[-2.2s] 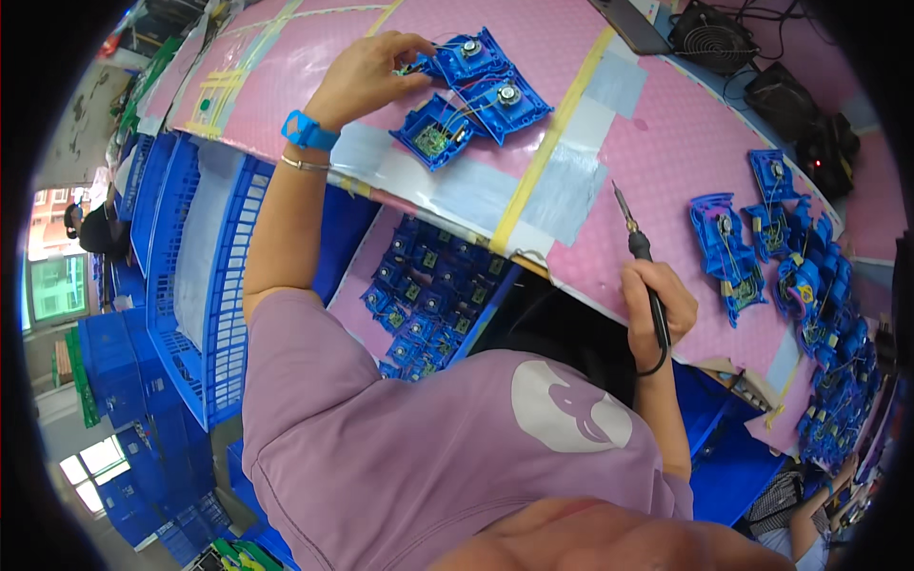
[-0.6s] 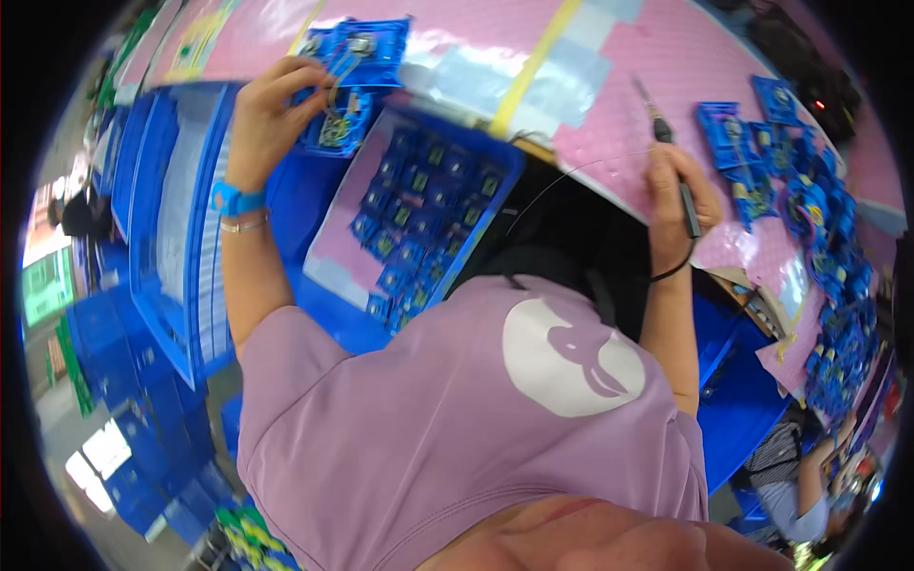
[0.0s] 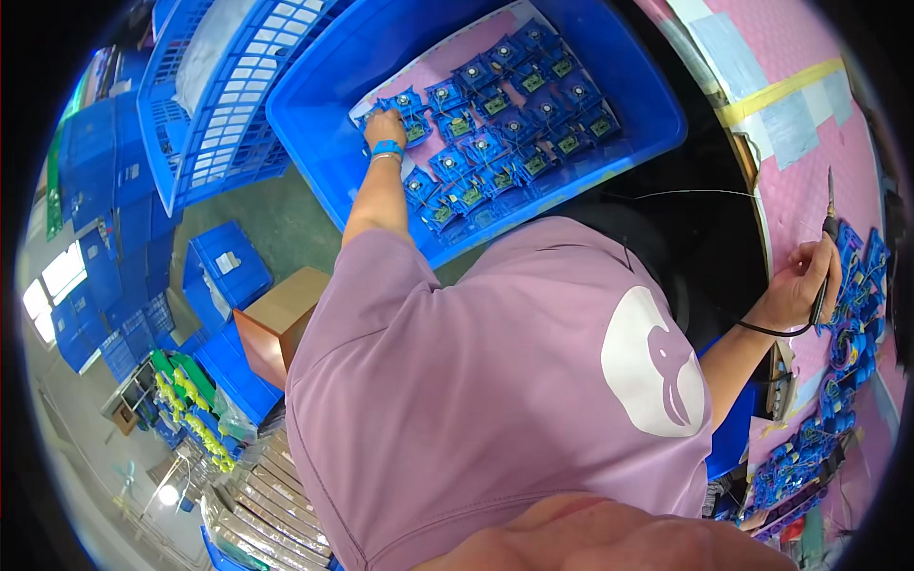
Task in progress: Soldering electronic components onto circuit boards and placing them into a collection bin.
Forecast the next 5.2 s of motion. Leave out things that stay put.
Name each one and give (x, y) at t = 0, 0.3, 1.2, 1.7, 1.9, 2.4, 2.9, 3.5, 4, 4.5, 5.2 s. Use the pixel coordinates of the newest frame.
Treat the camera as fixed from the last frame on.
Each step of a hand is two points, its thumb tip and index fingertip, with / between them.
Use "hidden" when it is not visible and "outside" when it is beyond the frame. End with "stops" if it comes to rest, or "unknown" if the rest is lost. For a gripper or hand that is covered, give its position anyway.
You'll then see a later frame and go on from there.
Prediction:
soldering iron: (830, 228) (831, 225) (803, 395) (849, 327) (842, 324) (830, 304) (830, 311) (824, 293) (824, 284) (826, 283) (831, 274)
blue toy housing with speaker and circuit board: (842, 281) (842, 281) (842, 281) (840, 280) (833, 272) (823, 256) stops
thin solder wire: (693, 191) (693, 191) (763, 294) hidden hidden hidden (754, 150) (763, 166) (763, 169) (761, 173) (753, 159)
left hand: (396, 121)/(398, 118) (420, 141)/(412, 129) (762, 343)/(764, 339) (839, 240)/(826, 240) (830, 233)/(816, 235) (831, 203)/(831, 194) (794, 181)/(791, 170) (796, 201)/(791, 196) (795, 203)/(793, 202) (794, 204)/(794, 204) (791, 192)/(788, 192)
right hand: (824, 242)/(820, 232) (828, 242)/(822, 230) (784, 385)/(793, 386) (809, 307)/(844, 322) (799, 305)/(837, 317) (774, 292)/(822, 303) (808, 334)/(822, 316) (810, 323)/(819, 299) (812, 316)/(819, 291) (817, 315)/(822, 290) (824, 307)/(826, 286)

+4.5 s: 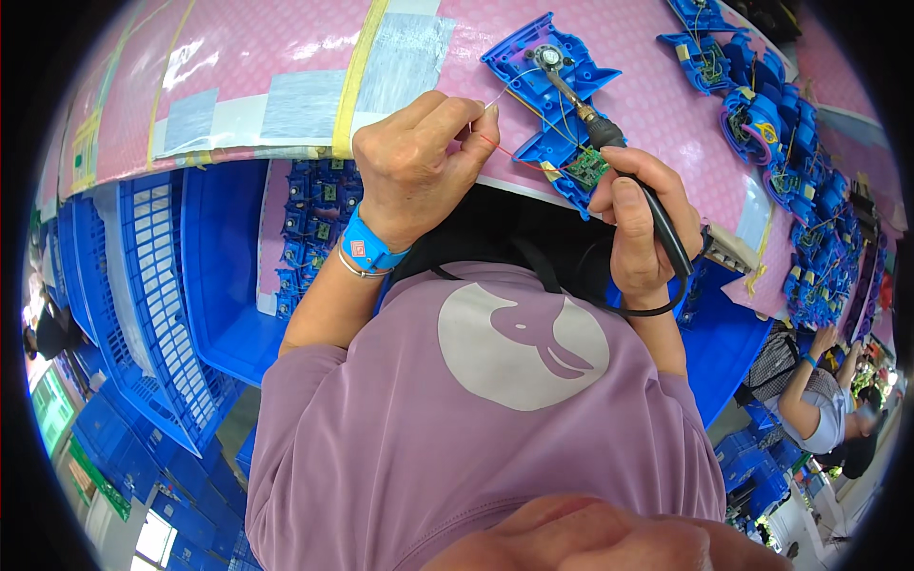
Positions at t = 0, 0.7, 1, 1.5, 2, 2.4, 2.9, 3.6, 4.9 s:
soldering iron: (604, 134) (595, 120) (593, 118) (590, 118) (599, 118) (599, 113) (590, 115) (610, 120) (615, 124)
thin solder wire: (507, 86) (487, 87) (489, 89) (473, 67) (500, 95) (521, 118) (519, 105) (513, 104) hidden
left hand: (490, 114)/(479, 120) (472, 110)/(462, 119) (475, 111)/(463, 118) (459, 100)/(449, 100) (481, 157)/(510, 138) (492, 110)/(517, 95) (498, 105)/(509, 87) (495, 106)/(505, 88) (516, 118)/(542, 95)
right hand: (623, 182)/(611, 144) (623, 165)/(608, 137) (619, 162)/(603, 128) (613, 163)/(599, 130) (622, 161)/(607, 132) (630, 158)/(614, 128) (616, 156)/(601, 124) (638, 168)/(619, 136) (642, 169)/(625, 139)

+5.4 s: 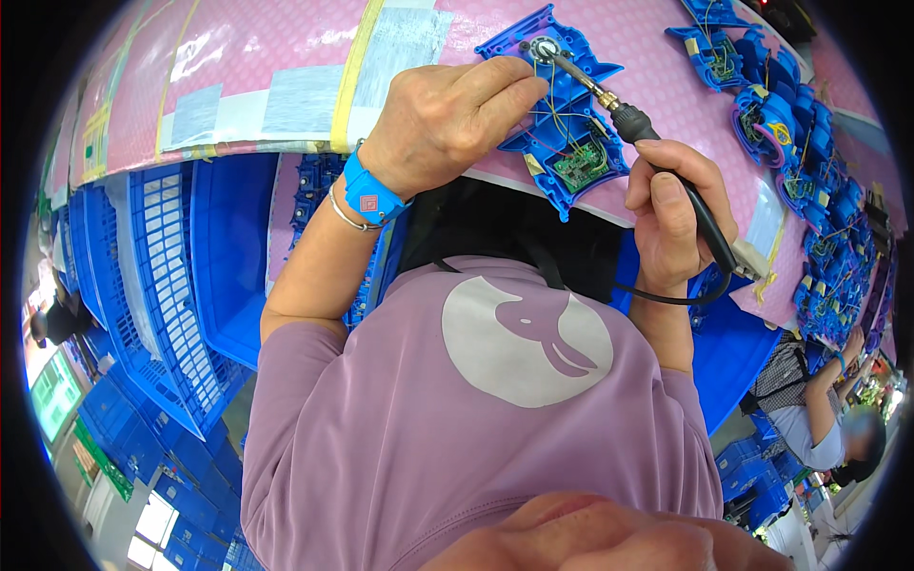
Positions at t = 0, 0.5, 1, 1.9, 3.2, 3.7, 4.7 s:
soldering iron: (633, 126) (631, 124) (648, 129) (749, 235) (744, 172) (655, 129) (666, 130)
blue toy housing with speaker and circuit board: (558, 111) (558, 111) (558, 113) (309, 27) stops
blue toy housing with speaker and circuit board: (711, 33) (711, 33) (711, 33) (711, 33) (623, 66) (567, 111) (568, 110)
thin solder wire: hidden hidden (514, 125) hidden (598, 94) (528, 154) hidden
left hand: (518, 114)/(539, 88) (521, 114)/(542, 88) (505, 128)/(517, 98) (254, 35)/(264, 16) (581, 92)/(614, 77) (547, 156)/(558, 126) (557, 165)/(573, 149)
right hand: (662, 178)/(645, 141) (660, 177)/(642, 141) (676, 187)/(659, 145) (749, 281)/(753, 247) (708, 212)/(731, 182) (573, 201)/(634, 142) (573, 206)/(642, 144)

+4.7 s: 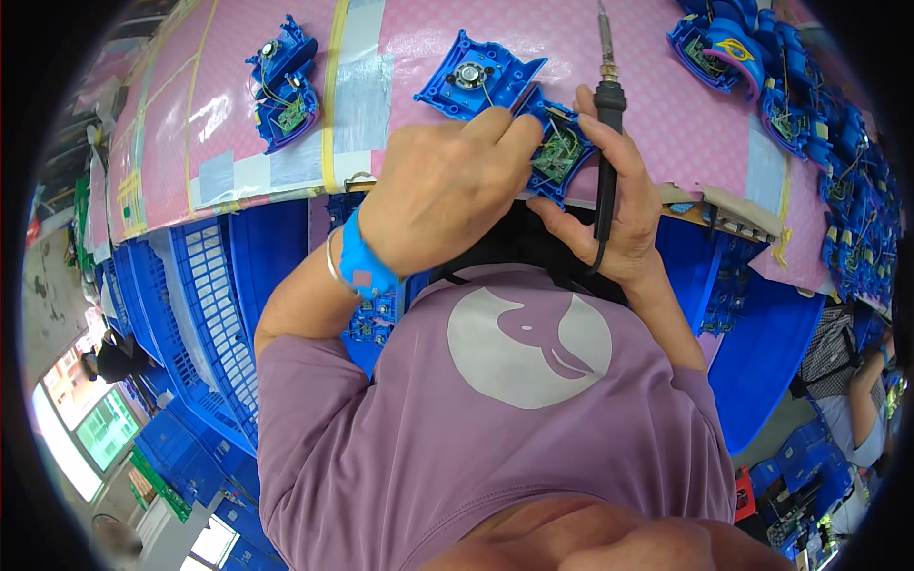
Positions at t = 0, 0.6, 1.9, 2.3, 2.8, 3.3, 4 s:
soldering iron: (610, 101) (578, 125) (544, 138) (528, 135) (518, 129) (514, 133) (579, 134)
left hand: (514, 166)/(520, 147) (419, 123)/(421, 95) (446, 119)/(427, 79) (430, 122)/(409, 84) (432, 122)/(410, 85) (442, 116)/(418, 75) (474, 114)/(475, 96)
right hand: (544, 200)/(580, 122) (581, 199)/(579, 149) (565, 188)/(555, 148) (556, 184)/(542, 156) (545, 180)/(531, 153) (539, 185)/(526, 159) (608, 198)/(595, 149)

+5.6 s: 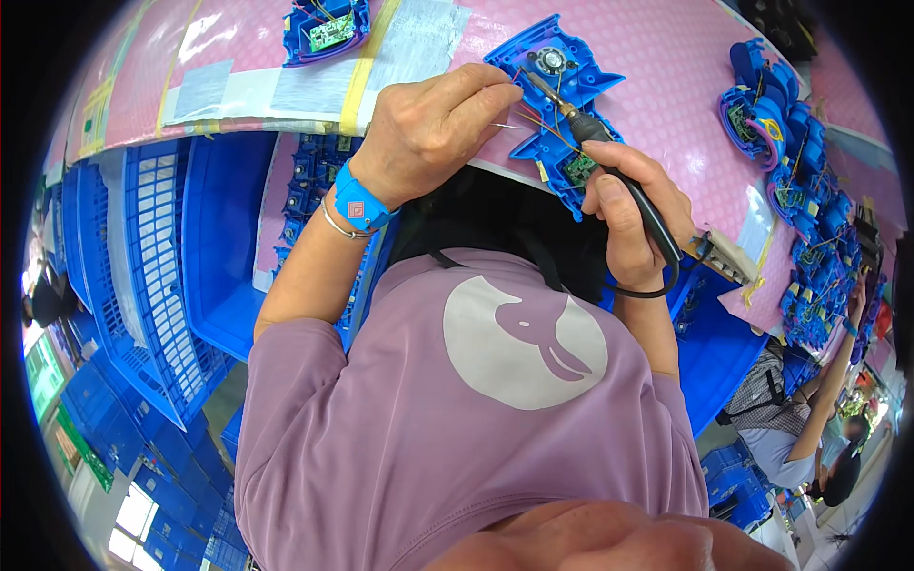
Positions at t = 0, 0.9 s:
soldering iron: (588, 131) (617, 141)
thin solder wire: (511, 127) (501, 161)
right hand: (607, 181)/(595, 142) (633, 197)/(626, 153)

